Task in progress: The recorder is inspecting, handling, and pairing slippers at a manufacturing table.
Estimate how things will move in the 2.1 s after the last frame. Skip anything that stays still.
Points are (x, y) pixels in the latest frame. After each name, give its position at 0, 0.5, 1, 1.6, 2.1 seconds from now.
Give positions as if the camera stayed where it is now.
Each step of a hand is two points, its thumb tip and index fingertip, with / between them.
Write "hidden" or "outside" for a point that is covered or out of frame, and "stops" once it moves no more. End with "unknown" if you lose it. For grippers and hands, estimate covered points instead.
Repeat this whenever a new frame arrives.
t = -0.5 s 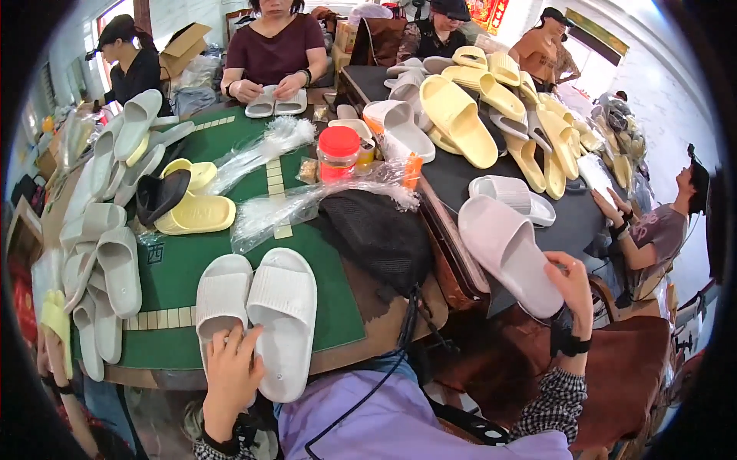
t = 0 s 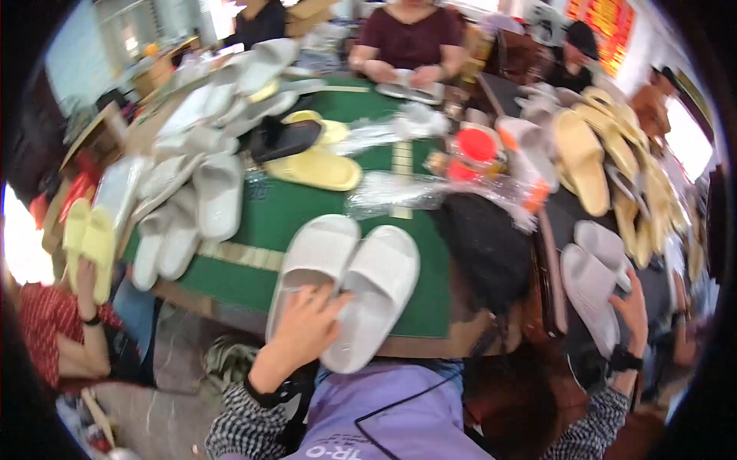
pair of light gray slippers: (343, 290) (334, 295) (236, 237) (183, 200) (180, 198)
pair of pale pinkish-white slippers: (595, 279) (599, 276) (598, 275) (596, 276) (521, 280)
left hand: (334, 325)/(349, 295) (346, 310)/(352, 285) (230, 268)/(228, 249) (187, 219)/(181, 202) (201, 252)/(194, 234)
right hand: (615, 300)/(628, 270) (619, 290)/(620, 271) (616, 288)/(617, 273) (611, 290)/(614, 274) (550, 289)/(543, 279)

